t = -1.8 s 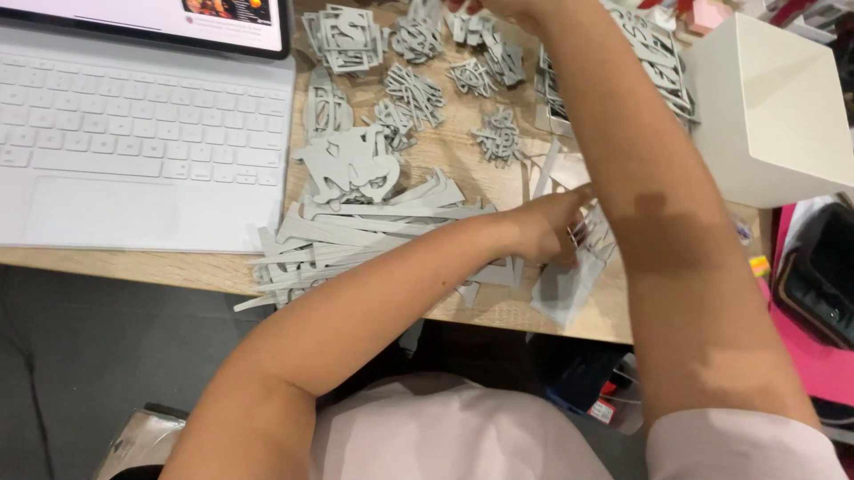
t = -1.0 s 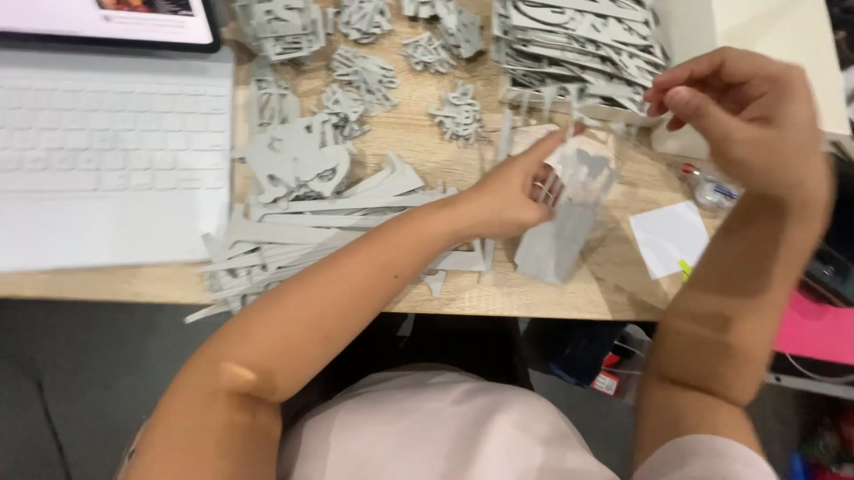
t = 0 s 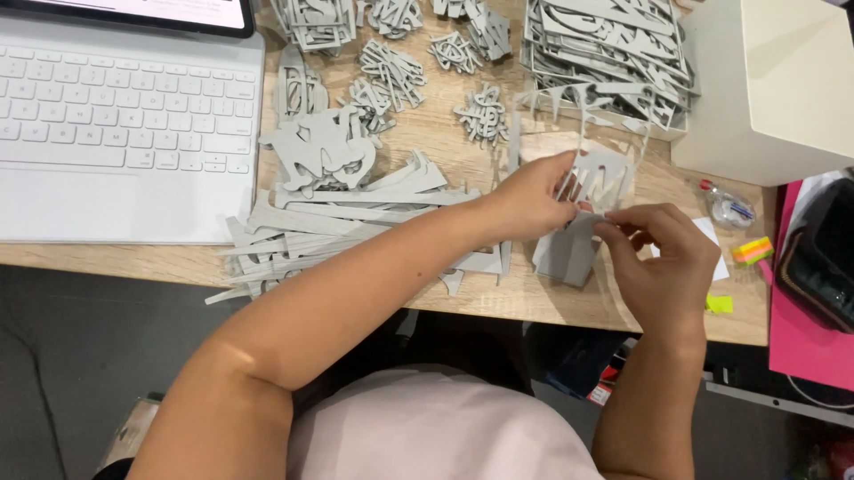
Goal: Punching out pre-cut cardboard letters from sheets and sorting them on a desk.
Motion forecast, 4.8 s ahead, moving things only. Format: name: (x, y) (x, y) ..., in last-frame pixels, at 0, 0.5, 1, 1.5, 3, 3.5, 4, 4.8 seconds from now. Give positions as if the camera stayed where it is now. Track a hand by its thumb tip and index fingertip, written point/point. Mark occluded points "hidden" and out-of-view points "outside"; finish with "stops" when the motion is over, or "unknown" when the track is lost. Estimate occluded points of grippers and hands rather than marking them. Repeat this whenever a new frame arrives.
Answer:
gray cardboard sheet with letter cutouts: (594, 180) (587, 202) (579, 230) (575, 221) (590, 196) (592, 199) (595, 204) (605, 210)
left hand: (583, 208)/(598, 167) (568, 232)/(598, 183) (577, 237)/(562, 247) (573, 241)/(567, 233) (584, 223)/(601, 204) (582, 222)/(603, 204) (585, 239)/(605, 213) (589, 258)/(611, 224)
right hand: (602, 222)/(609, 218) (571, 165)/(577, 153) (388, 39)/(414, 15) outside (625, 178)/(605, 170) (585, 246)/(599, 221) (579, 242)/(597, 233) (631, 283)/(620, 287)

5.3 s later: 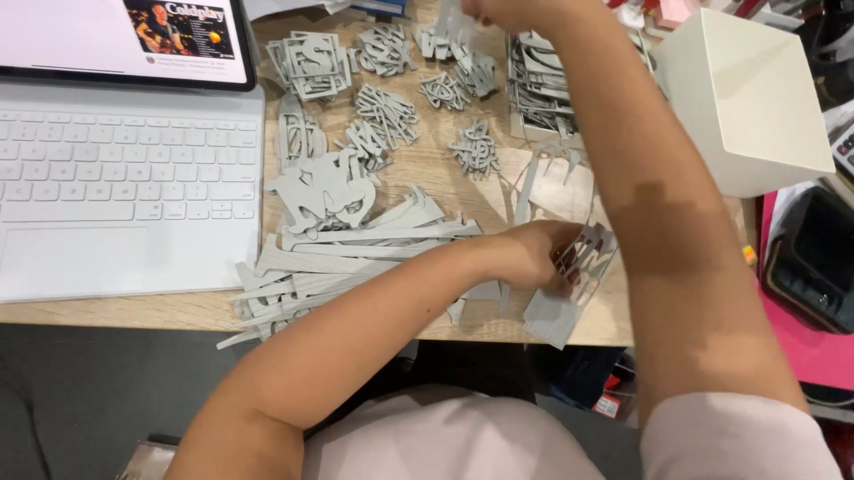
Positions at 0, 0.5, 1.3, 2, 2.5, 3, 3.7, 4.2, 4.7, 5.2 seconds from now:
gray cardboard sheet with letter cutouts: (584, 251) (589, 231) (592, 229) (592, 230) (651, 185) hidden hidden hidden hidden hidden
gray cardboard M tile: hidden hidden (562, 301) (631, 350) (661, 302) (656, 306) (549, 270) (505, 278) (487, 236) (473, 228)
left hand: (569, 296)/(583, 242) (576, 270)/(592, 223) (575, 261)/(591, 240) (560, 258)/(586, 237) (605, 226)/(643, 185) unknown

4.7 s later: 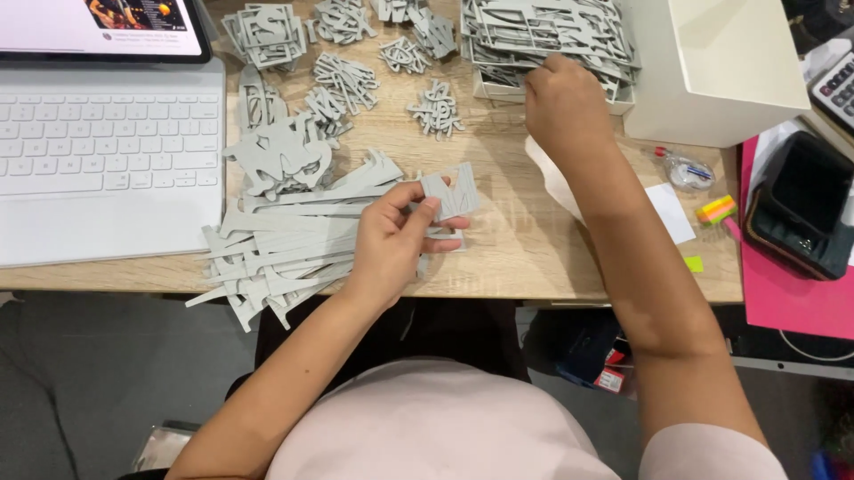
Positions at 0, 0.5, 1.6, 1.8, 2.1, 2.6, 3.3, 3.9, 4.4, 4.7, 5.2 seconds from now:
gray cardboard M tile: (450, 193) (434, 186) (439, 195) (441, 194) (440, 191) (434, 181) (434, 185) (450, 196) (453, 202) (465, 214) (365, 119)
left hand: (436, 200)/(437, 216) (421, 196)/(441, 184) (426, 196)/(420, 224) (428, 193)/(431, 219) (426, 194)/(442, 178) (430, 203)/(432, 175) (425, 201)/(431, 172) (438, 210)/(441, 172) (440, 208)/(443, 178) (441, 215)/(451, 189) (336, 116)/(343, 97)
right hand: (534, 84)/(531, 86) (449, 193)/(451, 183) (541, 71)/(544, 81) (542, 75)/(537, 73) (457, 201)/(444, 193) (443, 199)/(432, 195) (438, 207)/(432, 196) (494, 129)/(495, 137) (535, 68)/(543, 82) (559, 69)/(552, 62) (552, 81)/(546, 73)

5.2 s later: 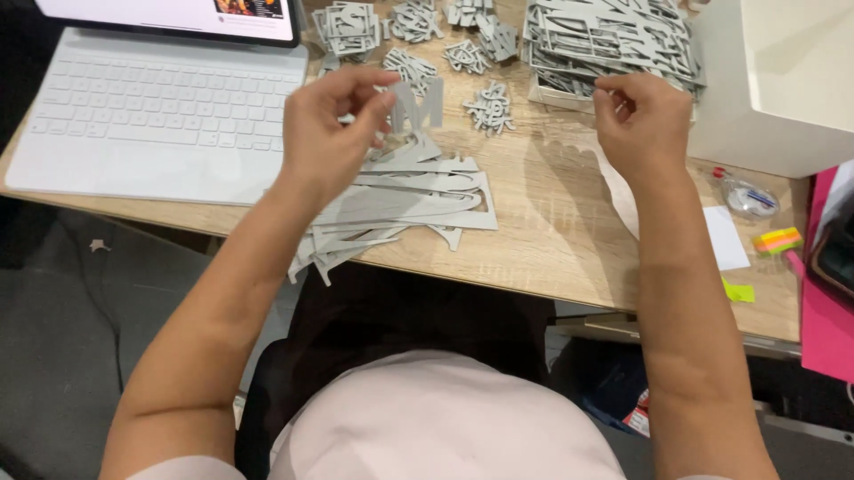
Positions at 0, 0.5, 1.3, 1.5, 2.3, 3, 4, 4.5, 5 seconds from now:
gray cardboard M tile: (415, 104) (378, 73) (470, 223) (476, 200) (532, 213) (555, 232) stops
left hand: (390, 100)/(399, 83) (352, 63)/(357, 61) (445, 239)/(437, 253) (456, 194)/(462, 173) (508, 202)/(520, 187) (523, 255)/(526, 196) (538, 259)/(539, 212) stops
right hand: (601, 92)/(596, 84) (602, 96)/(594, 90) (593, 102)/(587, 96) (587, 100)/(581, 99) (587, 100)/(581, 99) (602, 95)/(628, 121) (600, 101)/(602, 106) (602, 103)/(593, 101) (600, 101)/(593, 100)

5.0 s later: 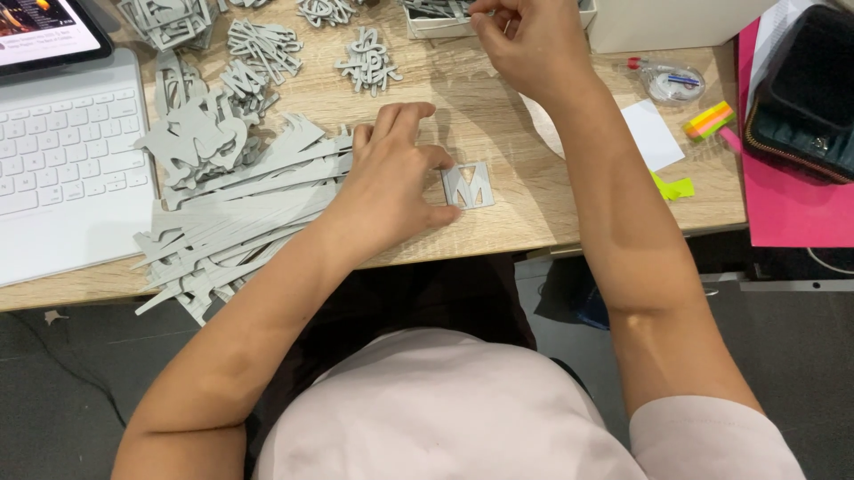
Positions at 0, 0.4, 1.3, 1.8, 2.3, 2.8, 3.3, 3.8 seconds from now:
gray cardboard M tile: (467, 185) (468, 188) (446, 157) (358, 96) (369, 106) (357, 99) (342, 87) outside
left hand: (458, 219)/(450, 172) (458, 222)/(451, 180) (435, 193)/(434, 131) (348, 124)/(324, 66) (363, 135)/(341, 77) (349, 125)/(325, 72) (337, 116)/(308, 64) (175, 23)/outside
right hand: (479, 18)/(472, 18) (479, 16)/(471, 16) (475, 18)/(466, 23) (427, 111)/(369, 91) (416, 122)/(363, 83) (428, 98)/(381, 52) (426, 127)/(383, 122) (429, 139)/(416, 135)

